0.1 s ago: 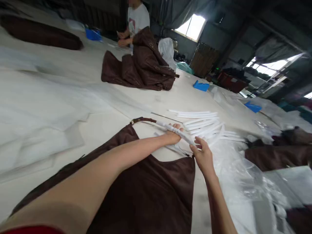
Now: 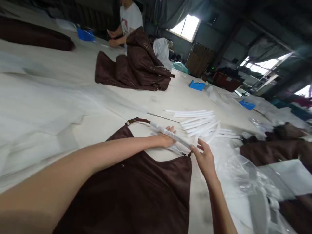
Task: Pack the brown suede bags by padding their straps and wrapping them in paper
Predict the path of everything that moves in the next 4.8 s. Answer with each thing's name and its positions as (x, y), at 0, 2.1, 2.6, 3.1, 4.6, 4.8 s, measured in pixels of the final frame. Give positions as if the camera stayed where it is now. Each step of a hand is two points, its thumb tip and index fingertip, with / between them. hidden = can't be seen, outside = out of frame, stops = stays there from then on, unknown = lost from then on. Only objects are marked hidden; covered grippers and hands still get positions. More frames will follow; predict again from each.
brown suede shoulder bag: (136, 190) (126, 203) (128, 161) (122, 172) outside (97, 223)
small white wrapping sheet: hidden (237, 200) (231, 207) (223, 215) (191, 188) (188, 180)
left hand: (176, 142)/(176, 134) (165, 167)/(163, 163) (181, 155)/(177, 157) (186, 174)/(181, 178) (187, 182)/(185, 182) (187, 180)/(183, 172)
right hand: (195, 146)/(198, 141) (255, 217)/(245, 200) unknown

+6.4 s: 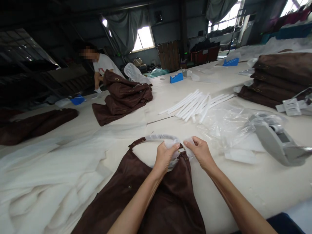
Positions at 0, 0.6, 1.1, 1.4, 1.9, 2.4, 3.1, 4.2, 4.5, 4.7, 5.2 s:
brown suede shoulder bag: (141, 201) (138, 198) (134, 196) (137, 193) (135, 195) (131, 203) (146, 178) (157, 145) (159, 139) (162, 138) (154, 165)
small white wrapping sheet: (180, 148) (174, 149) (167, 149) (168, 150) (173, 152) (174, 157) (180, 158) (193, 157) (197, 157) (196, 157) (194, 157)
piece of clear tape: hidden hidden hidden hidden hidden hidden hidden hidden (290, 138) (309, 136) outside
left hand: (181, 144)/(177, 143) (176, 144)/(173, 145) (164, 144)/(168, 147) (172, 148)/(176, 148) (172, 145)/(177, 148) (170, 145)/(176, 154) (181, 147)/(184, 162) unknown
right hand: (183, 142)/(189, 147) (179, 148)/(183, 144) (175, 146)/(178, 155) (171, 149)/(176, 158) (173, 152)/(174, 159) (180, 152)/(178, 154) (182, 144)/(179, 153) (292, 130)/(298, 138) (295, 124)/(294, 128) (309, 130)/outside (307, 162)/outside

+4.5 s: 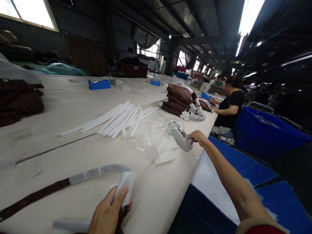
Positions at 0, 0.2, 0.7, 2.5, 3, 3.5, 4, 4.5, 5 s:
brown suede shoulder bag: (44, 194) (52, 190) outside hidden hidden hidden outside outside outside
small white wrapping sheet: (125, 187) (123, 188) (124, 192) (148, 186) (150, 174) (146, 169) (139, 171) (136, 172) (141, 172)
piece of clear tape: (187, 137) (192, 134) (198, 156) hidden hidden hidden hidden hidden hidden
left hand: (130, 185)/(128, 198) (130, 185)/(126, 197) (128, 185)/(127, 196) (108, 196)/(126, 191) (123, 194)/(132, 182) (114, 193)/(121, 185) (116, 194)/(114, 188) (115, 194)/(115, 189) outside
right hand: (187, 128)/(188, 131) (192, 131)/(194, 134) (194, 150)/(199, 154) unknown

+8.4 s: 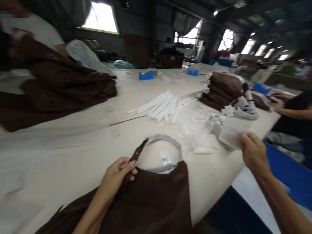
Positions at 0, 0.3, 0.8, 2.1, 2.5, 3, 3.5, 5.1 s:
brown suede shoulder bag: (144, 205) (130, 222) (123, 224) (120, 228) (119, 225) (118, 224) (117, 222) hidden
small white wrapping sheet: (233, 133) (173, 161) (134, 166) (125, 167) (122, 163) (124, 162) (129, 168) hidden
left hand: (134, 163)/(130, 169) (131, 163)/(130, 168) (124, 162)/(124, 167) (126, 165)/(130, 162) (127, 164)/(132, 164) (127, 168)/(132, 163) (127, 171)/(127, 170) unknown
right hand: (231, 131)/(228, 134) (169, 150)/(172, 151) (128, 157)/(129, 156) (141, 165)/(137, 161) (128, 159)/(132, 159) (130, 165)/(127, 154) (134, 163)/(130, 166) (233, 128)/(234, 131)

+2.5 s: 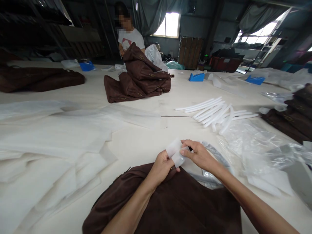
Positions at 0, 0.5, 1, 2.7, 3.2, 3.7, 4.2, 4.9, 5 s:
brown suede shoulder bag: (171, 205) (170, 203) (170, 202) hidden hidden (189, 190) (171, 206) stops
small white wrapping sheet: (175, 152) (177, 152) (182, 160) hidden hidden (181, 151) (181, 156) (178, 156) (178, 155)
piece of clear tape: hidden hidden hidden hidden outside outside (187, 160) (182, 160) (182, 160)
right hand: (180, 151)/(183, 153) (184, 158)/(178, 146) (187, 158)/(182, 158) outside outside outside (187, 159)/(190, 165) (183, 162)/(184, 166) (182, 160)/(182, 165)

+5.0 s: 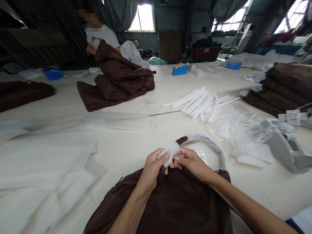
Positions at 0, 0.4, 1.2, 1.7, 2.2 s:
brown suede shoulder bag: (168, 205) (166, 197) (167, 202) (170, 215) (174, 181)
small white wrapping sheet: (223, 162) (223, 162) (223, 162) (213, 153) (192, 119)
small white wrapping sheet: (169, 153) (166, 150) (167, 147) (159, 133) (137, 128)
piece of clear tape: (174, 157) (169, 151) (176, 145) hidden hidden
left hand: (170, 152)/(172, 158) (167, 150)/(170, 146) (169, 147)/(168, 143) (156, 130)/(157, 136) (151, 166)/(152, 149)
right hand: (174, 157)/(175, 161) (167, 152)/(165, 153) (179, 143)/(181, 149) (213, 166)/(214, 151) (201, 166)/(191, 148)

